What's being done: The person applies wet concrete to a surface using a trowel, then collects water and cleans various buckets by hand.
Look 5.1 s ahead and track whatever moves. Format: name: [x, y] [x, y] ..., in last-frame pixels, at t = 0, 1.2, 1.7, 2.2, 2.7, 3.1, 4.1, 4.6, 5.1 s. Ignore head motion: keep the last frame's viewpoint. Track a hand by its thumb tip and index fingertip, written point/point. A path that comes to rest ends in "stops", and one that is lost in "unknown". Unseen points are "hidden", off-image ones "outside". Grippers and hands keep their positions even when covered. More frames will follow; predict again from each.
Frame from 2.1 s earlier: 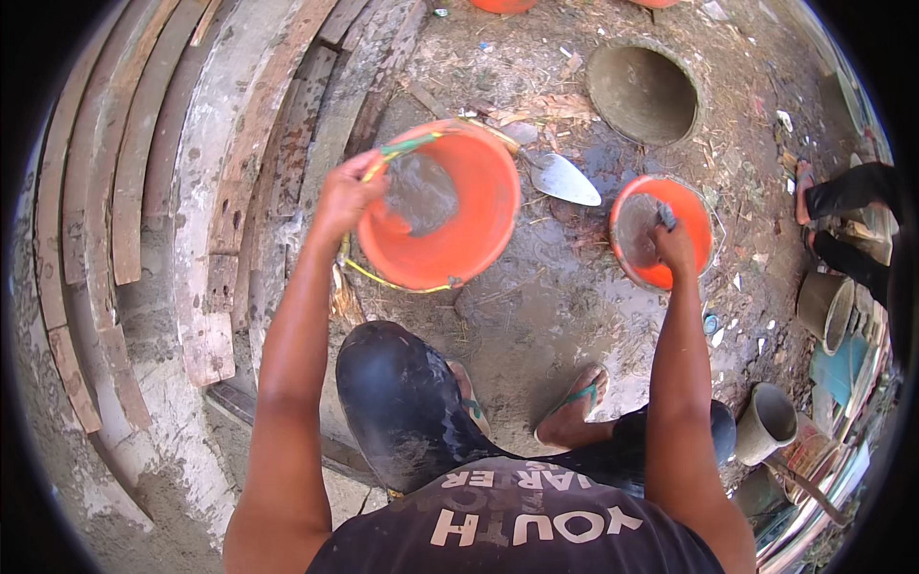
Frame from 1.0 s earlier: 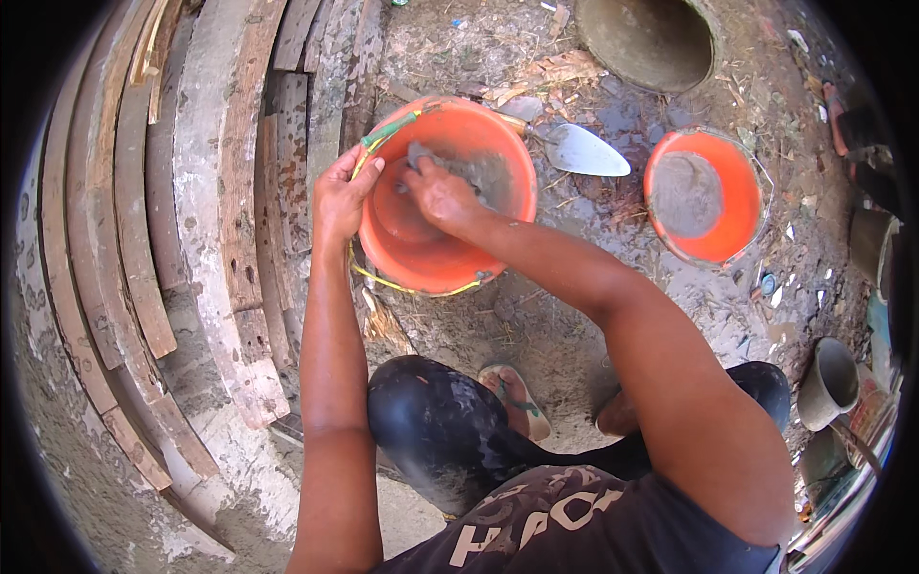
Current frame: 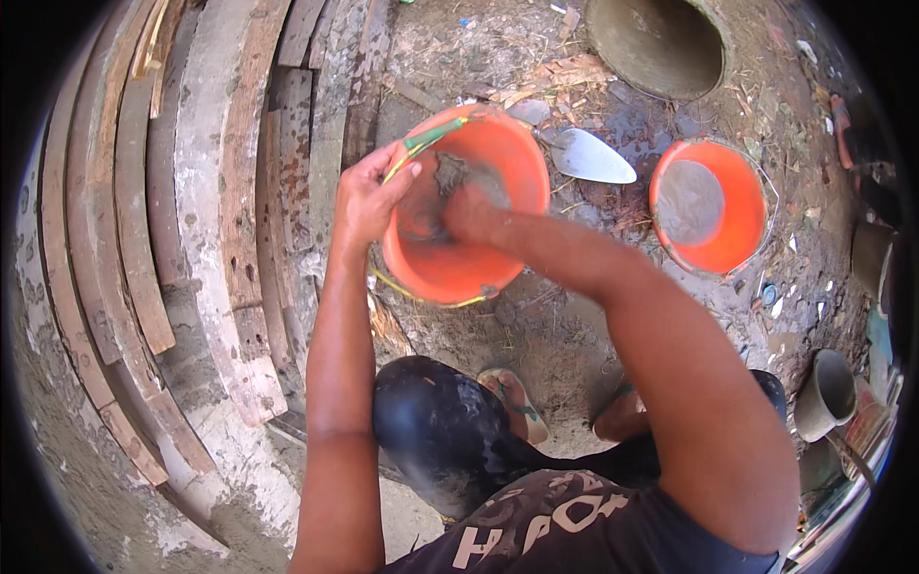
orange bucket with yellow handle: [464, 205] [446, 79] [457, 59] [431, 111] outside outside outside stops
cement-coated grey bucket: [656, 43] [656, 43] [656, 43] [656, 43] [656, 43] [656, 43] [415, 78] [422, 140] [555, 175]
trowel with wooden handle: [577, 152] [577, 152] [577, 152] [577, 152] [577, 152] [577, 152] [559, 151] [583, 16] [583, 16]
wet grey rag: [452, 179] [599, 242] [704, 200] [599, 133] [581, 263] [586, 260] [588, 268] [589, 273] [687, 186]
left hand: [416, 167]/[414, 146] [447, 190]/[476, 169] [384, 134]/[400, 109] [285, 114]/[273, 97] outside outside [315, 123]/[296, 116] [346, 157]/[332, 143] [489, 139]/[475, 150]
right hand: [452, 216]/[451, 212] [596, 245]/[596, 225] [714, 170]/[700, 168] [593, 140]/[591, 125] [593, 265]/[593, 256] [590, 265]/[592, 256] [514, 193]/[502, 176] [556, 189]/[560, 160] [693, 205]/[703, 190]

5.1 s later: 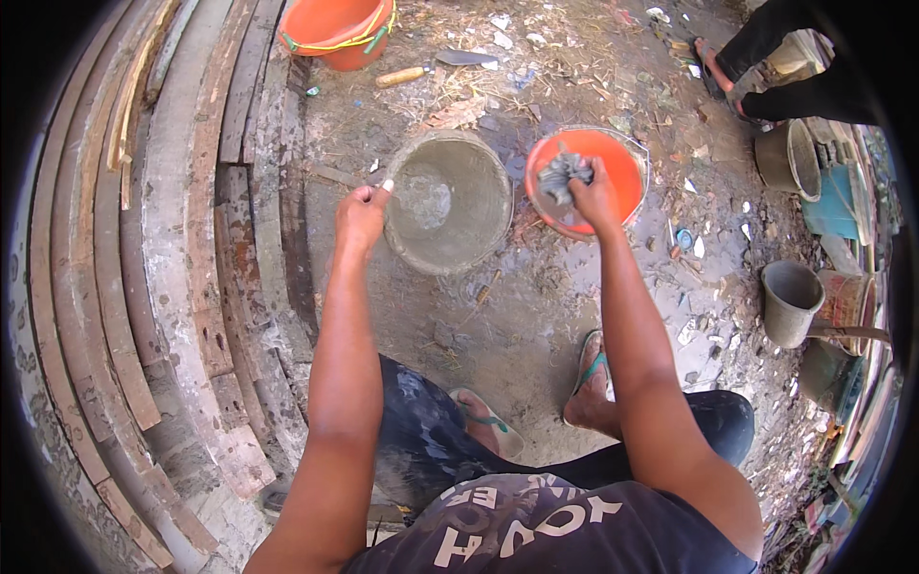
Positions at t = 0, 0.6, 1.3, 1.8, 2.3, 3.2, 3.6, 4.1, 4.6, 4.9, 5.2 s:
cement-coated grey bucket: [445, 202] [458, 199] [431, 195] [435, 190] [393, 207] [364, 224] [401, 200] [425, 180] [406, 186] [442, 182] [367, 165]
wet grey rag: [563, 175] [383, 160] [571, 167] [432, 193] [491, 230] [335, 162] [544, 159] [502, 165] [441, 193] [422, 156] [450, 248]
left hand: [388, 189]/[381, 201] [373, 176]/[384, 178] [378, 173]/[374, 200] [396, 174]/[383, 196] [345, 175]/[324, 180] [355, 267]/[343, 264] [377, 236]/[363, 230] [406, 218]/[389, 209] [359, 195]/[344, 177] [386, 205]/[374, 179] [315, 194]/[311, 152]
right hand: [574, 188]/[579, 173] [398, 176]/[401, 156] [580, 173]/[582, 172] [437, 211]/[446, 190] [511, 229]/[516, 211] [356, 168]/[351, 159] [556, 151]/[547, 143] [499, 190]/[490, 178] [444, 198]/[440, 190] [406, 170]/[414, 166] [472, 257]/[451, 256]

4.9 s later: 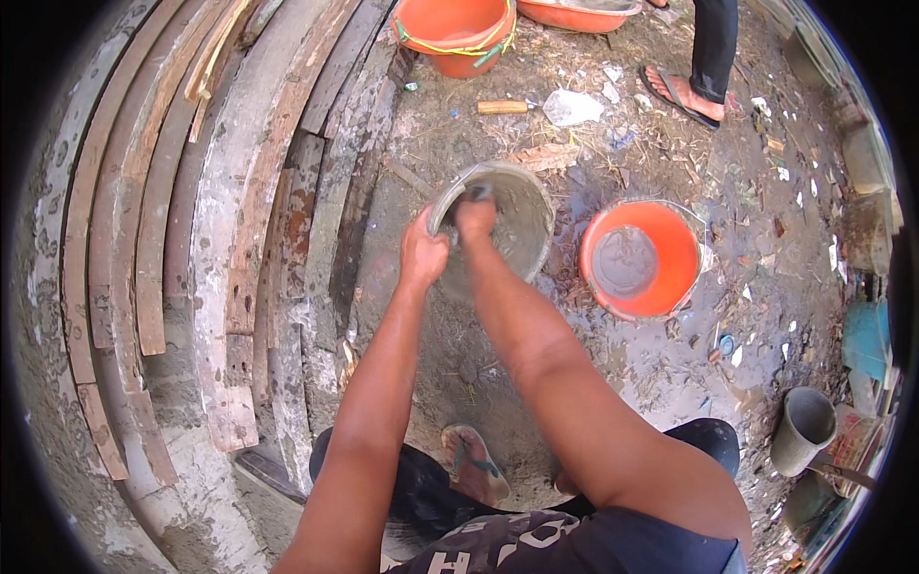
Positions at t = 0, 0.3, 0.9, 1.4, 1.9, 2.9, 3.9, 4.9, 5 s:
cement-coated grey bucket: [492, 230] [429, 195] [387, 134] [389, 167] [481, 248] [495, 258] [488, 259] [407, 194] [412, 215]
wet grey rag: [478, 194] [482, 296] [552, 375] [543, 371] [618, 250] [491, 235] hidden [613, 255] [603, 266]
left hand: [432, 235]/[426, 205] [365, 206]/[373, 162] [367, 162]/[402, 144] [386, 209]/[426, 199] [423, 246]/[421, 213] [448, 252]/[449, 219] [449, 269]/[469, 236] [389, 209]/[382, 176] [372, 218]/[365, 199]
right hand: [459, 203]/[468, 201] [501, 310]/[481, 304] [560, 380]/[555, 376] [558, 368]/[548, 363] [602, 277]/[597, 264] [496, 248]/[498, 237] [449, 296]/[447, 277] [615, 274]/[609, 261] [601, 263]/[591, 248]

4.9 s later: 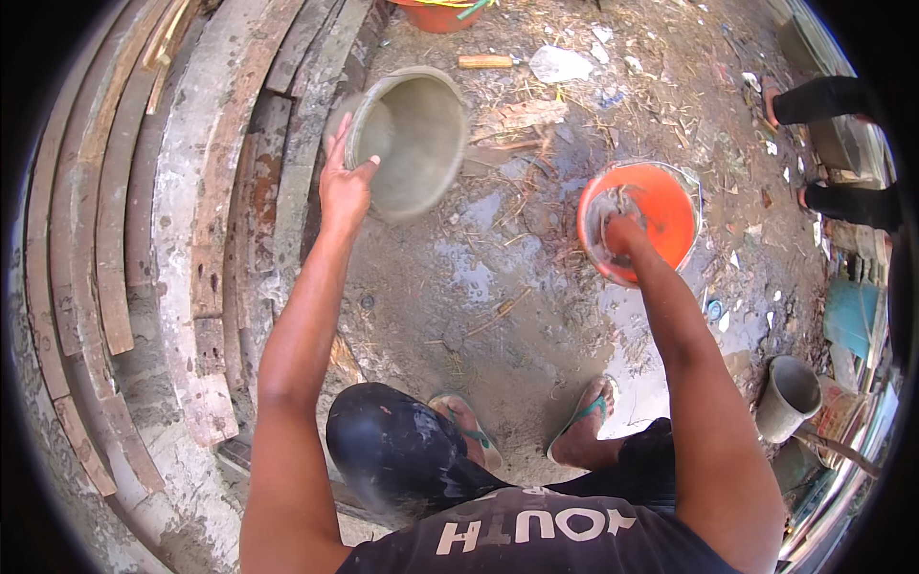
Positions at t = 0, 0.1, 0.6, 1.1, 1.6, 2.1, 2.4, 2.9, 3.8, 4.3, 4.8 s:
orange bucket with yellow handle: [443, 16] [443, 16] [443, 16] [443, 16] [443, 16] [443, 16] [443, 16] [443, 16] hidden hidden outside
cement-coated grey bucket: [402, 143] [407, 166] [379, 169] [376, 92] [422, 104] [392, 91] [392, 91] [407, 75] [255, 283] [627, 204] [689, 384]
dark grey bucket: [787, 397] [787, 397] [787, 397] [787, 397] [787, 397] [801, 395] [784, 400] [812, 333] [534, 73] [531, 49] [531, 49]
wet grey rag: [615, 215] [607, 226] [418, 236] [660, 211] [463, 258] [765, 385] [757, 424] [757, 388] [534, 186] [653, 350] [587, 518]
left hand: [381, 159]/[374, 123] [362, 170]/[353, 151] [322, 183]/[328, 178] [364, 160]/[353, 144] [376, 129]/[386, 129] [345, 192]/[342, 195] [328, 240]/[324, 239] [381, 107]/[383, 112] [252, 374]/[249, 349] [468, 72]/[452, 110] outside
right hand: [617, 235]/[610, 221] [606, 222]/[594, 207] [454, 234]/[440, 227] [663, 218]/[652, 182] [467, 267]/[450, 235] [784, 371]/[766, 386] [785, 413]/[769, 423] [779, 385]/[774, 379] [546, 145]/[545, 173] [676, 287]/[659, 315] [649, 475]/[624, 474]

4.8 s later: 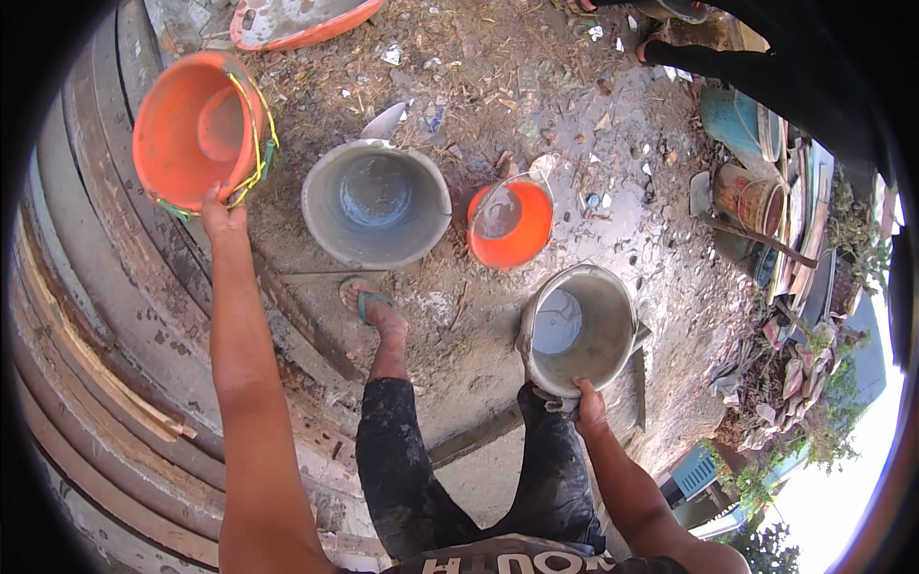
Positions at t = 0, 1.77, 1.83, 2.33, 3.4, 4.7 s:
orange bucket with yellow handle: [198, 132] [478, 231] [478, 231] [478, 231] hidden hidden
orange bucket with yellow handle: [237, 141] [452, 233] [452, 233] hidden hidden hidden
small orange bucket with wire handle: [510, 222] [510, 222] [510, 222] [669, 310] [767, 332] [732, 277]
cement-coated grey bucket: [579, 330] [459, 197] [459, 197] [459, 197] [459, 197] hidden
wet grey rag: [563, 405] [544, 353] [556, 357] hidden [773, 354] [749, 252]
left hand: [214, 182]/[213, 178] [450, 271]/[429, 259] [466, 236]/[437, 222] [683, 327]/[685, 303] [779, 313]/[769, 294] [738, 290]/[743, 281]
right hand: [578, 377]/[571, 374] [532, 342]/[532, 346] [554, 352]/[553, 354] [647, 371]/[656, 351] [771, 356]/[772, 354] [755, 249]/[751, 246]

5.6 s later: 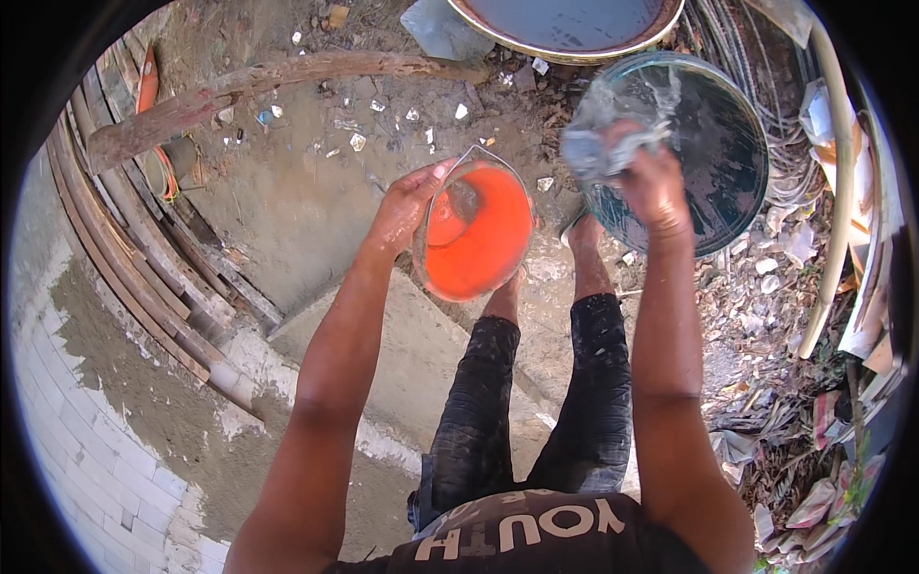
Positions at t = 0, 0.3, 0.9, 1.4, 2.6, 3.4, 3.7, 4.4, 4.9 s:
small orange bucket with wire handle: [475, 230] [454, 222] [464, 181] [428, 196] [496, 177] [429, 191] [456, 241] [412, 191] [447, 194]
wet grey rag: [600, 148] [527, 218] [599, 124] [502, 174] [615, 208] [560, 152] [538, 134] [530, 188] hidden
left hand: [444, 176]/[453, 166] [448, 220]/[455, 202] [418, 169]/[412, 169] [385, 224]/[385, 216] [440, 218]/[435, 195] [376, 229]/[359, 207] [390, 256]/[392, 213] [361, 254]/[327, 203] [391, 236]/[377, 201]
right hand: [606, 145]/[593, 135] [551, 211]/[535, 193] [602, 104]/[584, 106] [492, 198]/[505, 174] [621, 205]/[607, 192] [671, 136]/[666, 132] [533, 162]/[527, 129] [526, 203]/[536, 182] [689, 130]/[678, 129]

